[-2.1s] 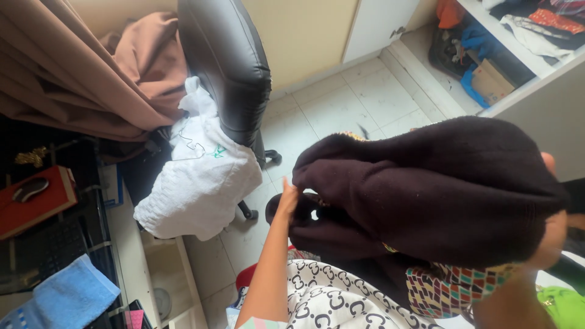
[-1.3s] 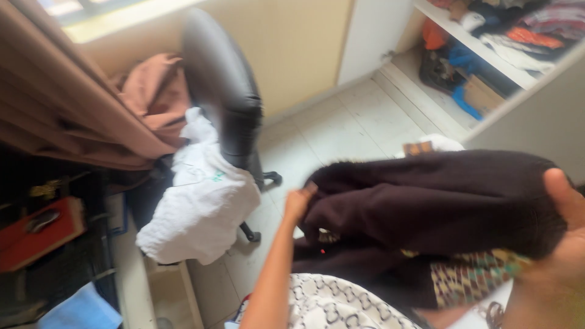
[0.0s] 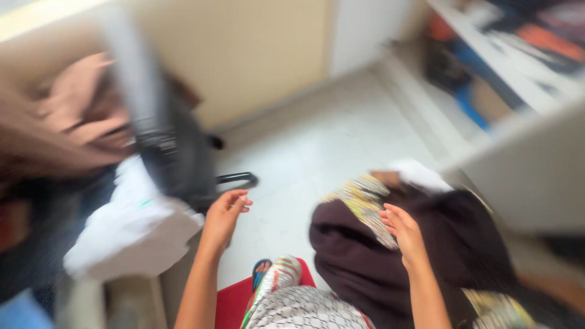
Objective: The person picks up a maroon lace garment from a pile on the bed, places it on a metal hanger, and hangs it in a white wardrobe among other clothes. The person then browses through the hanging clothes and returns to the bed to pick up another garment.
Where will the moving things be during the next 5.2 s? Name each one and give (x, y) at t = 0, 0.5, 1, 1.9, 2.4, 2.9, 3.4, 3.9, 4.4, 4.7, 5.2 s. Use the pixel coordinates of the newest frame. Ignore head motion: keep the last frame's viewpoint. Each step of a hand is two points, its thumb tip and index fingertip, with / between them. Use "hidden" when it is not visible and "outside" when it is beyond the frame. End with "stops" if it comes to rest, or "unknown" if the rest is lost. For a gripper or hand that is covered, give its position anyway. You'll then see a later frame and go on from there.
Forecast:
metal wire hanger: (113, 198) (113, 198) (141, 183) (203, 269) outside outside stops
left hand: (246, 198)/(249, 194) (149, 199)/(151, 201) (163, 198)/(158, 197) outside outside outside outside (293, 253)/(303, 248) (318, 220)/(325, 218) (381, 239)/(383, 236) outside
right hand: (390, 213)/(384, 207) (135, 212)/(134, 203) (146, 203)/(152, 198) outside outside outside outside outside/(341, 328) outside/(410, 328) outside outside

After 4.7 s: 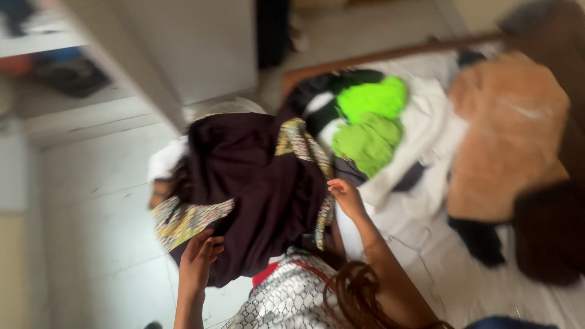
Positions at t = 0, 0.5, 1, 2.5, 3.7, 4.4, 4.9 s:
maroon garment with colorful patterned trim: (247, 192) (247, 192) (247, 192) (249, 189) (264, 173) (241, 192) (239, 215)
metal wire hanger: (411, 251) (411, 251) (411, 251) (233, 260) (241, 234) (242, 229) (255, 272)
left hand: (209, 238)/(212, 230) (308, 190)/(308, 191) (304, 202)/(303, 201) (180, 304)/(181, 297) (208, 256)/(173, 267) (203, 254)/(176, 245) (221, 285)/(213, 290)
right hand: (333, 189)/(330, 184) (393, 274)/(392, 272) (405, 263)/(426, 262) (244, 236)/(239, 231) (257, 221)/(258, 221) (246, 216)/(249, 214) (260, 262)/(263, 263)

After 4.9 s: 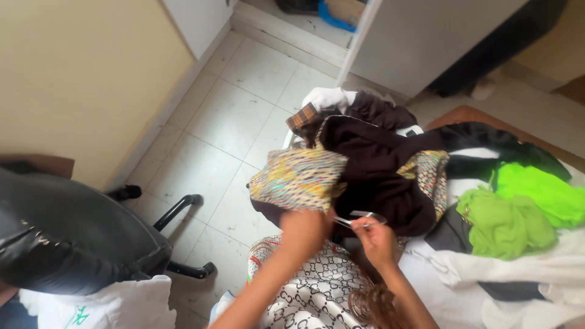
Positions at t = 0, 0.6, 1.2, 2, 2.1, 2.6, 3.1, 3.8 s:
maroon garment with colorful patterned trim: (352, 178) (370, 191) (332, 210) (352, 236) (351, 231) (343, 212) (334, 211) (354, 229)
metal wire hanger: (356, 226) (380, 239) (392, 231) (413, 215) (404, 198) (368, 191) (359, 194) (339, 224)
left hand: (331, 210)/(319, 208) (295, 197)/(291, 196) (350, 267)/(352, 239) (361, 218)/(338, 217) (352, 206)/(330, 200) (353, 205)/(324, 200) (347, 205)/(321, 203) (295, 238)/(276, 235)
right hand: (356, 223)/(355, 226) (386, 234)/(389, 237) (372, 240)/(386, 234) (447, 220)/(459, 209) (479, 231)/(504, 221) (396, 224)/(430, 210) (400, 225)/(405, 217) (458, 220)/(445, 215)

